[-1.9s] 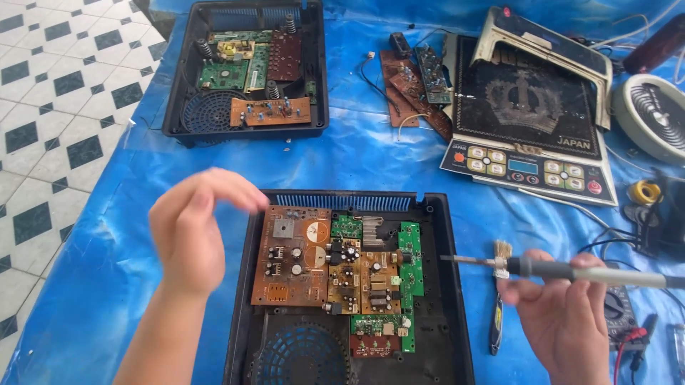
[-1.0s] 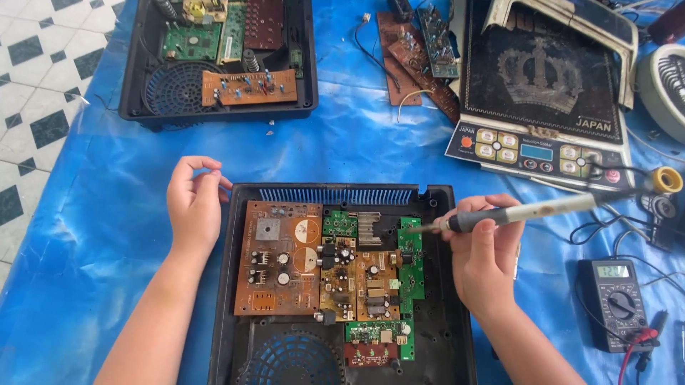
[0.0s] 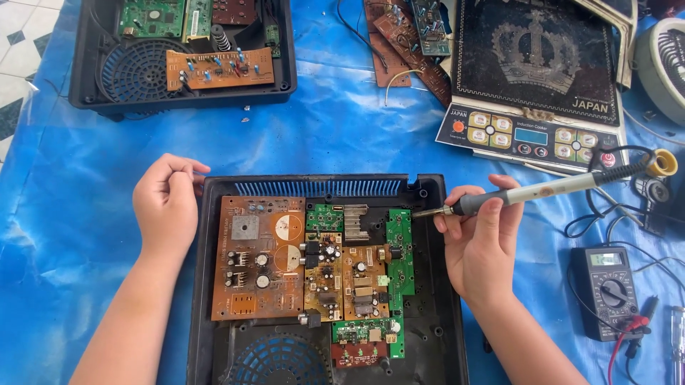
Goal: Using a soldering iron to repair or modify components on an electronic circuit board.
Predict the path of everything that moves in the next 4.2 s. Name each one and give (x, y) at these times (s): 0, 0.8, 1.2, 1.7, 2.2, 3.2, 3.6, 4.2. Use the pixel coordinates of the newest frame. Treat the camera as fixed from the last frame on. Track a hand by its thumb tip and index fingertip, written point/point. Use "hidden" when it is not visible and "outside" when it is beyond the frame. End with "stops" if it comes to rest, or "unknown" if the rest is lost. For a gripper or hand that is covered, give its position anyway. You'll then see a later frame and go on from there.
grey and white soldering iron: (519, 195) (503, 193) (504, 193) (504, 194) (485, 194) (480, 197) (480, 198) (487, 198)
left hand: (183, 180)/(200, 186) (172, 180)/(188, 181) (180, 171)/(190, 167) (184, 170)/(191, 170) (184, 178)/(193, 182) (190, 165)/(197, 162) (189, 167)/(198, 164) (187, 167)/(201, 165)
right hand: (501, 203)/(496, 180) (479, 200)/(472, 186) (481, 200)/(474, 187) (484, 200)/(473, 187) (461, 206)/(453, 190) (457, 211)/(450, 193) (458, 214)/(449, 193) (463, 211)/(459, 185)

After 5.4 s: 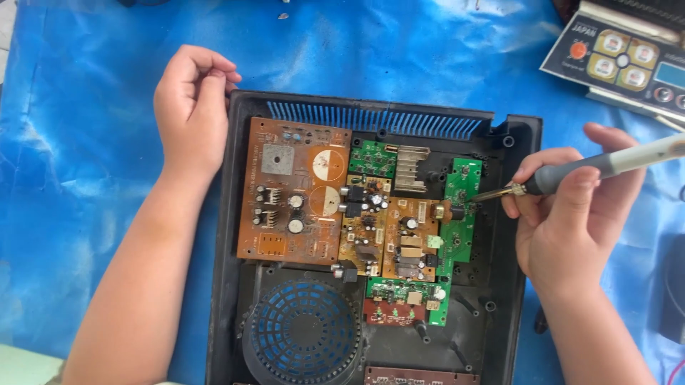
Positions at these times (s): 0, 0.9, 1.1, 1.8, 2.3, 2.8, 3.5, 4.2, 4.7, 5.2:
grey and white soldering iron: (623, 160) (641, 157) (640, 157) (640, 158) (640, 158) (641, 157) (641, 157) (642, 157) (658, 159) (645, 155)
left hand: (213, 73)/(230, 71) (215, 76)/(232, 74) (214, 76)/(232, 73) (216, 56)/(221, 59) (234, 65)/(257, 67) (225, 61)/(248, 49) (224, 73)/(261, 96) (200, 66)/(240, 94) (171, 55)/(236, 88) (178, 48)/(238, 70)
right hand: (585, 168)/(581, 140) (601, 165)/(593, 137) (600, 166)/(592, 139) (600, 165)/(591, 139) (600, 165)/(592, 140) (598, 164)/(592, 139) (600, 163)/(595, 137) (603, 162)/(596, 134) (612, 162)/(619, 129) (605, 155)/(607, 128)

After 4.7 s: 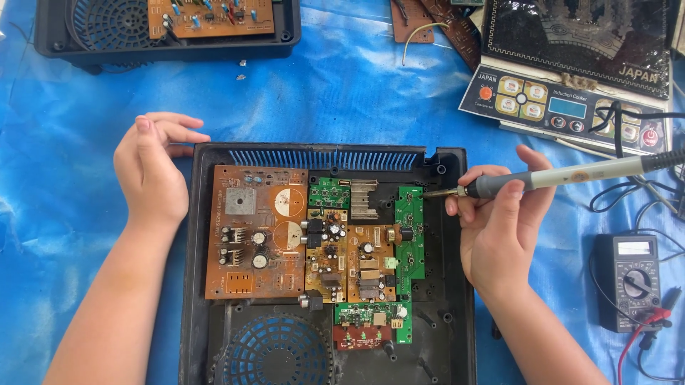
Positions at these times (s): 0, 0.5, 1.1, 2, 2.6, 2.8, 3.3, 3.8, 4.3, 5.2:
grey and white soldering iron: (546, 178) (537, 175) (532, 172) (527, 171) stops
left hand: (139, 120)/(201, 142) (145, 113)/(202, 127) (162, 124)/(211, 148) (174, 123)/(210, 145) (175, 116)/(219, 132) (175, 116)/(222, 145) (180, 116)/(223, 144) stops
right hand: (515, 183)/(516, 156) (509, 177)/(507, 156) (503, 178)/(495, 153) (499, 177)/(491, 151) stops

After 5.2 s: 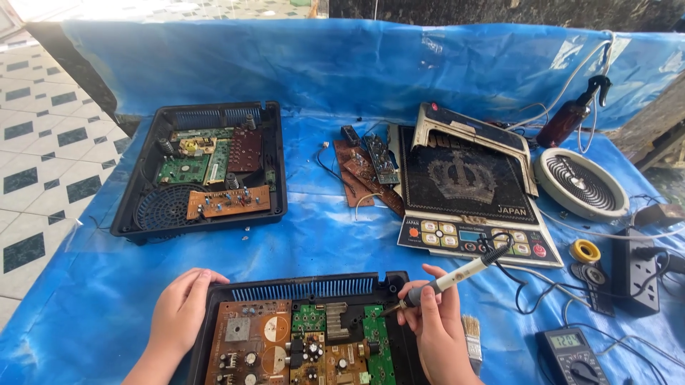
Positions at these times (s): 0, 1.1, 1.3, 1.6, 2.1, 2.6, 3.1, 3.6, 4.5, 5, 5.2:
left hand: (204, 271)/(228, 286) (204, 273)/(228, 286) (204, 273)/(229, 287) (205, 273)/(229, 287) (205, 273)/(229, 287) (199, 275)/(225, 289) (192, 272)/(204, 277) (187, 268)/(192, 272) (170, 285)/(173, 267) (168, 295)/(147, 314) (170, 282)/(142, 312)

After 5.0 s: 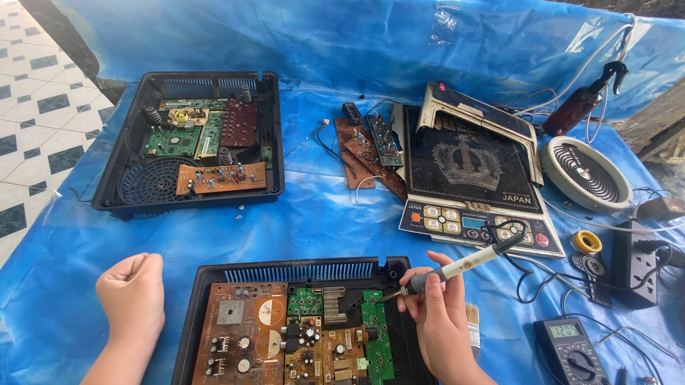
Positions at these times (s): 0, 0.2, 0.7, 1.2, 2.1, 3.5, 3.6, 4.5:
left hand: (155, 272)/(132, 292) (157, 259)/(126, 289) (154, 238)/(131, 264) (155, 258)/(146, 229) (179, 249)/(172, 211) unknown

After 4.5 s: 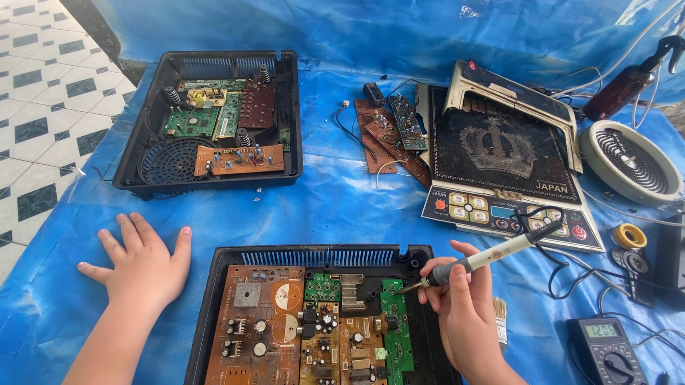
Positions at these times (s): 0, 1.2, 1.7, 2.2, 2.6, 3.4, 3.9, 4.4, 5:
grey and white soldering iron: (479, 259) (477, 262) (500, 266) (483, 301) (467, 316) (437, 339) (434, 337) (447, 325) (439, 328)
right hand: (460, 267)/(450, 250) (456, 270)/(449, 252) (481, 273)/(470, 250) (454, 303)/(451, 292) (436, 314)/(435, 300) (403, 335)/(398, 323) (403, 336)/(399, 321) (416, 329)/(415, 314) (410, 330)/(408, 315)

